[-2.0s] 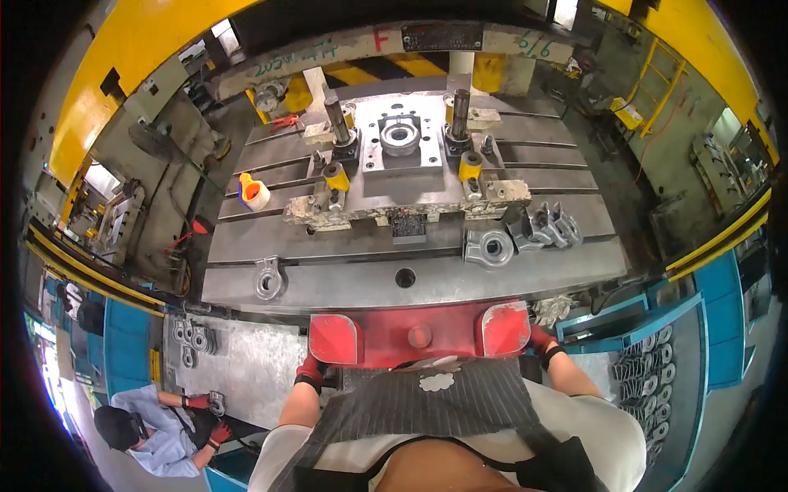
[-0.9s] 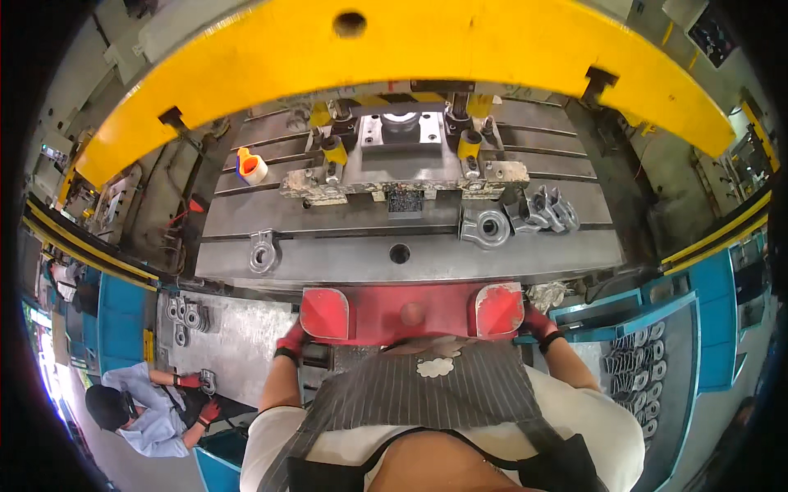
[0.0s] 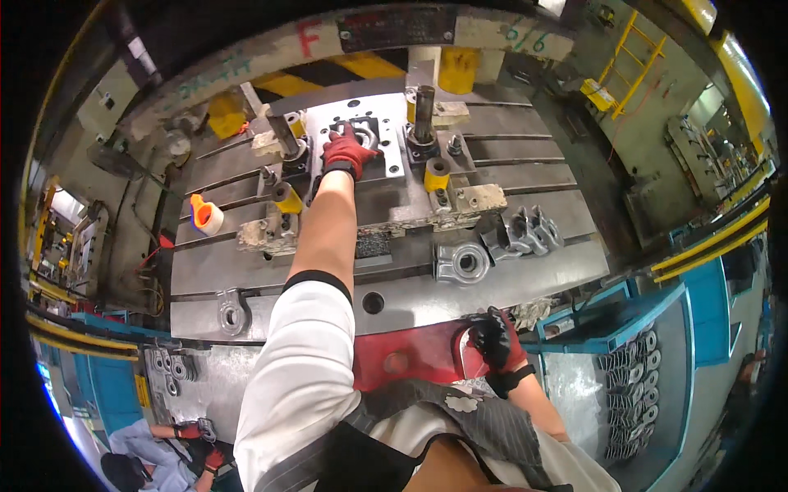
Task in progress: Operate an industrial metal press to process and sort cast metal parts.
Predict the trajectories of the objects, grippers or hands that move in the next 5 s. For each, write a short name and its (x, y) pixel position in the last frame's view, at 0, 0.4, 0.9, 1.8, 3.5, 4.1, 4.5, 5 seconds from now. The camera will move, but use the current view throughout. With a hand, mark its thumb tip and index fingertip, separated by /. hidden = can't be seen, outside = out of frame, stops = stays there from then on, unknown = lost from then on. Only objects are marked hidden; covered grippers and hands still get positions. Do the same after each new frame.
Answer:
cast metal ring bracket: (357, 135) (343, 130) (226, 295) (226, 307) stops
cast metal ring bracket: (465, 262) (465, 262) (465, 262) (454, 253) (356, 142) stops
left hand: (377, 154)/(343, 122) (361, 153)/(319, 117) (246, 306)/(208, 280) (291, 331)/(261, 304) (276, 387)/(261, 378) (299, 384)/(291, 371) (305, 377)/(299, 362) (307, 379)/(300, 366)
right hand: (499, 309)/(481, 313) (491, 312)/(476, 319) (492, 302)/(479, 312) (454, 270)/(459, 245) (343, 167)/(352, 138) (513, 272)/(515, 261) (493, 335)/(487, 326) (483, 339)/(479, 329)

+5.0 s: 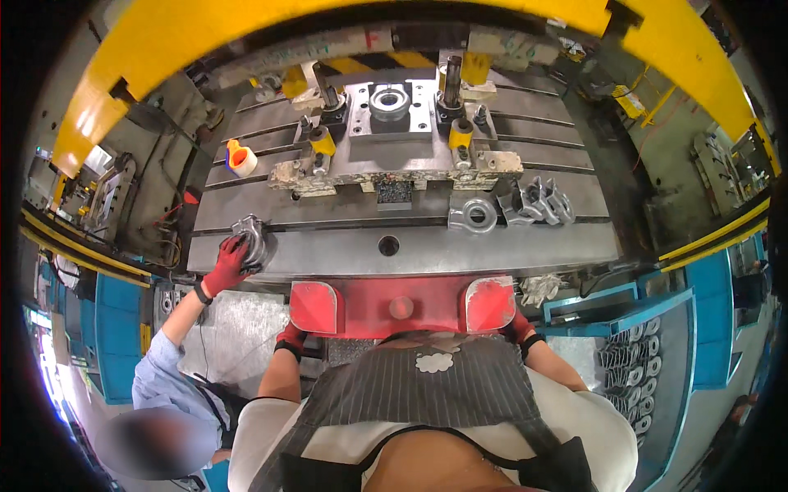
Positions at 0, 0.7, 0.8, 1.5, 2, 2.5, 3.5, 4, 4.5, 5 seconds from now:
cast metal ring bracket: (389, 100) (389, 100) (389, 100) (390, 97) (338, 135) (254, 246) stops
cast metal ring bracket: (475, 214) (475, 214) (475, 214) (475, 214) (475, 214) (475, 214) (421, 103) (388, 102) stops
left hand: (312, 324)/(308, 311) (278, 294)/(283, 295) (276, 255)/(281, 257) (410, 113)/(378, 84) (354, 164)/(322, 116) (265, 260)/(242, 234) (331, 267)/(318, 239) (332, 267)/(320, 242) (327, 261)/(315, 239) (304, 314)/(308, 307)
right hand: (489, 305)/(487, 297) (532, 282)/(527, 281) (534, 271)/(525, 272) (505, 266)/(494, 274) (507, 261)/(495, 273) (495, 257)/(490, 249) (407, 98)/(419, 97) (371, 130)/(382, 98) (419, 182)/(425, 152) (509, 305)/(503, 298)

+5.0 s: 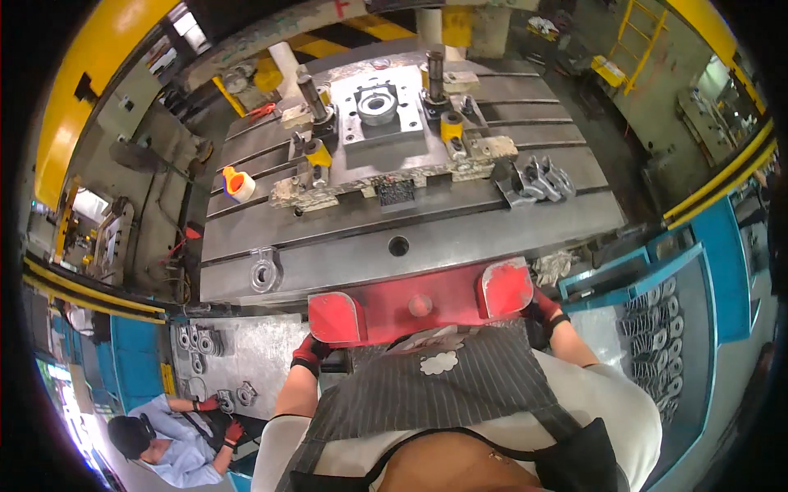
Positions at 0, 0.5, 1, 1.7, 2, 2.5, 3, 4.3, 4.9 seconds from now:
cast metal ring bracket: (377, 103) (377, 103) (377, 103) (377, 103) (380, 102) (379, 94) (279, 221) (288, 252) (288, 252)
cast metal ring bracket: (560, 178) (560, 178) (560, 178) (560, 178) (560, 178) (560, 178) (560, 178) (561, 186) (414, 119)
left hand: (325, 327)/(327, 320) (330, 330)/(332, 324) (331, 329)/(332, 323) (313, 170)/(313, 160) (394, 118)/(365, 95) (392, 103)/(356, 81) (303, 238)/(264, 210) (340, 274)/(325, 251) (346, 271)/(327, 249)
right hand: (526, 289)/(519, 282) (513, 292)/(511, 281) (504, 295)/(504, 280) (520, 245)/(502, 251) (521, 250)/(504, 255) (515, 255)/(505, 254) (517, 247)/(500, 255) (561, 174)/(567, 172) (417, 91)/(409, 98)

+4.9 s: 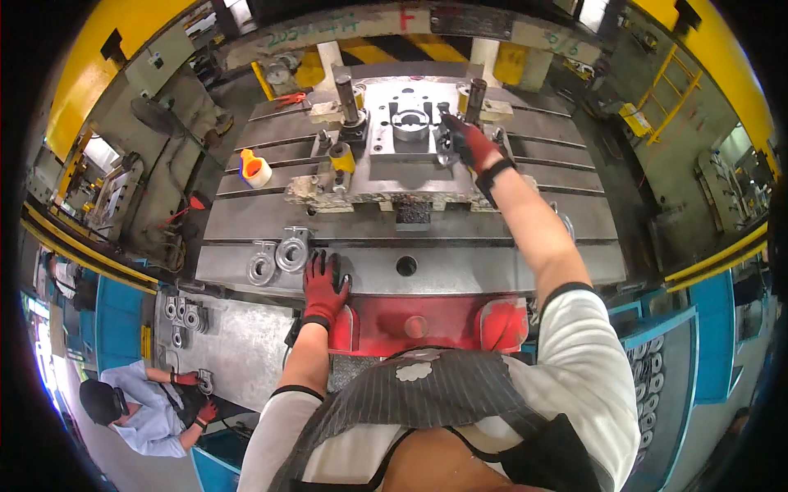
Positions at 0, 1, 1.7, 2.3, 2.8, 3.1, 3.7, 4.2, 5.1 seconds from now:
cast metal ring bracket: (448, 143) (415, 121) (415, 121) (415, 121) (415, 121) (415, 121) (413, 116) (400, 109) (226, 253)
left hand: (350, 279)/(334, 253) (349, 281)/(333, 254) (316, 332)/(316, 327) (316, 330)/(315, 325) (315, 320)/(316, 314) (294, 217)/(294, 210) (435, 131)/(407, 102) (421, 134)/(388, 91) (245, 254)/(225, 237)
right hand: (458, 115)/(448, 120) (451, 181)/(457, 162) (514, 331)/(513, 318) (512, 324)/(510, 313) (516, 328)/(521, 314) (526, 289)/(513, 294) (510, 299)/(505, 293) (514, 290)/(502, 299) (517, 292)/(510, 291)

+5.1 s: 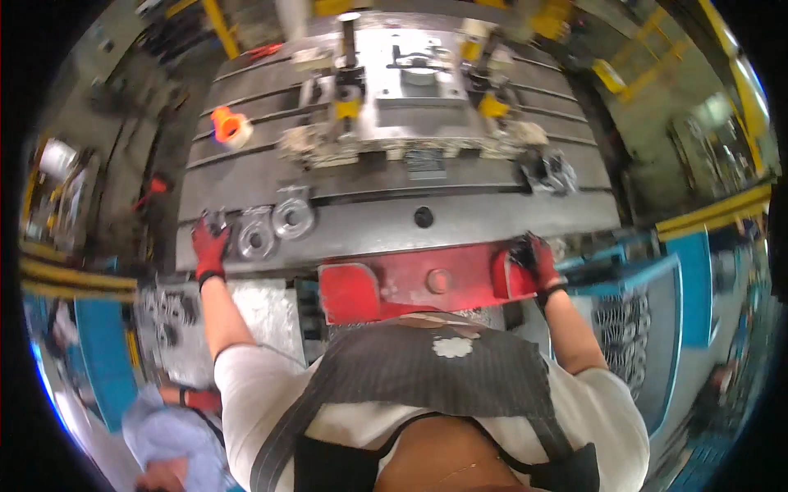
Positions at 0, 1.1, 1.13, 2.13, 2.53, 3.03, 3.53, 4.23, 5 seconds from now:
cast metal ring bracket: (564, 175) (587, 172) (589, 166) (418, 66) (421, 63) (426, 65) (417, 63) stops
left hand: (233, 224)/(209, 208) (343, 256)/(323, 233) (343, 257)/(322, 234) (349, 259)/(330, 236) (349, 258)/(330, 235) (351, 259)/(332, 236) (315, 256)/(296, 242) (324, 314)/(311, 289) (329, 290)/(327, 286)
right hand: (530, 240)/(523, 239) (592, 168)/(588, 163) (599, 163)/(591, 157) (405, 87)/(418, 67) (415, 83)/(428, 58) (415, 94)/(420, 66) (515, 184)/(516, 164) (519, 273)/(514, 263) (519, 278)/(515, 267)

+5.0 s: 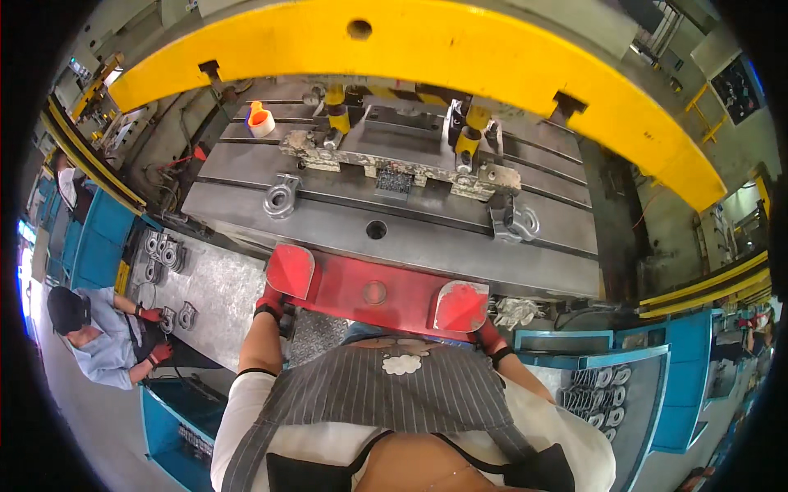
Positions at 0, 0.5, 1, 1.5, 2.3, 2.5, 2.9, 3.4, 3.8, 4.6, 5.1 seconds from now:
cast metal ring bracket: (402, 96) (402, 96) (404, 97) (396, 86) (236, 200) (227, 203) stops
cast metal ring bracket: (523, 223) (523, 223) (523, 223) (523, 223) (523, 223) (523, 223) (516, 219) (468, 159) (428, 86) (406, 88) (401, 95)
left hand: (281, 281)/(283, 279) (266, 147)/(262, 135) (418, 113)/(396, 83) (393, 111)/(376, 70) (243, 214)/(236, 191) (267, 220)/(251, 197) (295, 239)/(284, 210) (300, 250)/(291, 223) stops
right hand: (467, 319)/(467, 308) (474, 274)/(461, 284) (476, 278)/(466, 286) (476, 273)/(466, 284) (478, 276)/(472, 279) (514, 256)/(522, 246) (515, 233)/(527, 213) (487, 151)/(474, 142) (412, 86)/(427, 95) (399, 100)/(407, 88) (394, 116)/(403, 95)

